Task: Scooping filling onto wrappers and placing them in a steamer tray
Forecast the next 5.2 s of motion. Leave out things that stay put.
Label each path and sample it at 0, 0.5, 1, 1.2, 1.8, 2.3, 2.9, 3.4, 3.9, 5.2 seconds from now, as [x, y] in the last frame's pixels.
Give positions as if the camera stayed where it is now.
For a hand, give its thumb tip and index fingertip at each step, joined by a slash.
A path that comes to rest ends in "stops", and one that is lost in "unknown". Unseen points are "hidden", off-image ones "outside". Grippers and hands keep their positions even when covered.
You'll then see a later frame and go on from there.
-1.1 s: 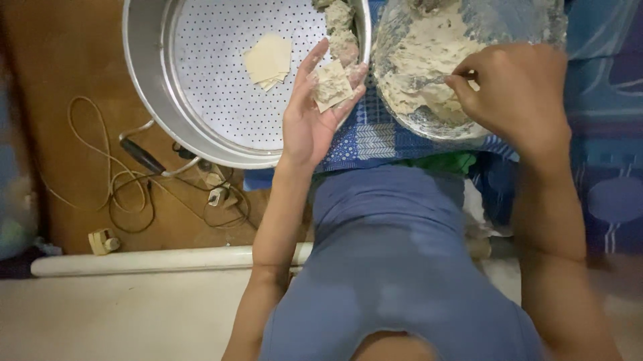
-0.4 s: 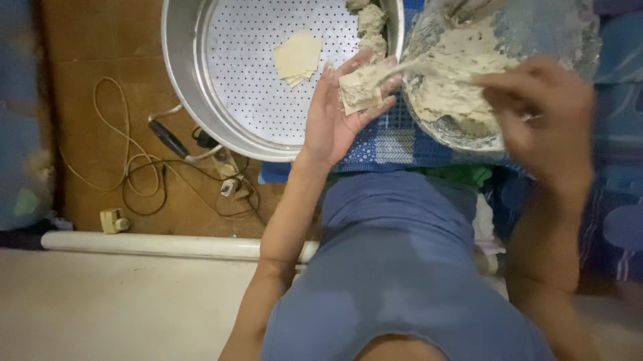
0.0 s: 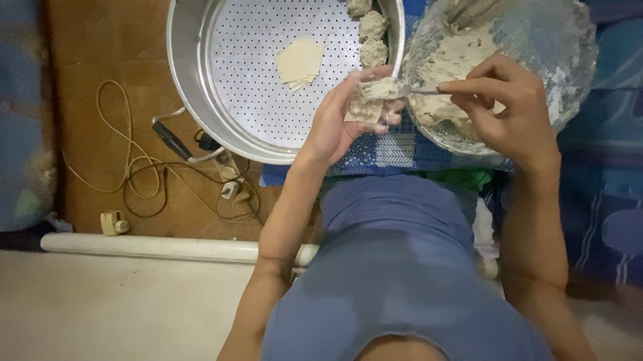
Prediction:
metal fork: [420, 90] [442, 88] [451, 74] [433, 74] [416, 82] [410, 85] [401, 83] [440, 69] [401, 81] [484, 108]
square dumpling wrapper with filling: [366, 102] [368, 101] [358, 82] [360, 81] stops
left hand: [362, 78]/[393, 71] [370, 83]/[388, 69] [355, 72]/[362, 53] [357, 74]/[361, 51] [345, 67]/[353, 45] [353, 70]/[355, 40] [353, 75]/[360, 39] [341, 67]/[359, 44] [346, 70]/[362, 41] [363, 105]/[362, 48]
right hand: [450, 91]/[439, 86] [475, 89]/[470, 85] [492, 86]/[484, 82] [470, 91]/[462, 80] [454, 99]/[446, 87] [444, 96]/[436, 83] [440, 92]/[426, 87] [479, 77]/[474, 71] [442, 90]/[428, 80] [481, 106]/[495, 108]

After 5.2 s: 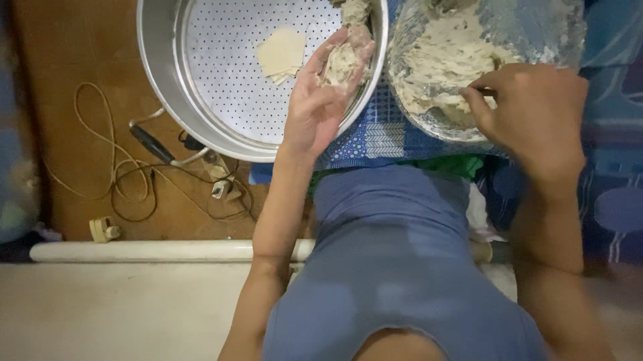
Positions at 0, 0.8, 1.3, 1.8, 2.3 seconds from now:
metal fork: [472, 91] [394, 70] [398, 79] [440, 58] [399, 80]
square dumpling wrapper with filling: [341, 66] [346, 71] [336, 66] [324, 59] [333, 58]
left hand: [347, 95]/[343, 35] [326, 55]/[340, 25] [316, 51]/[337, 29] [297, 47]/[320, 25] [288, 49]/[311, 16]
right hand: [470, 90]/[484, 91] [436, 80]/[423, 68] [428, 89]/[420, 81] [474, 73]/[470, 67] [438, 88]/[427, 80]

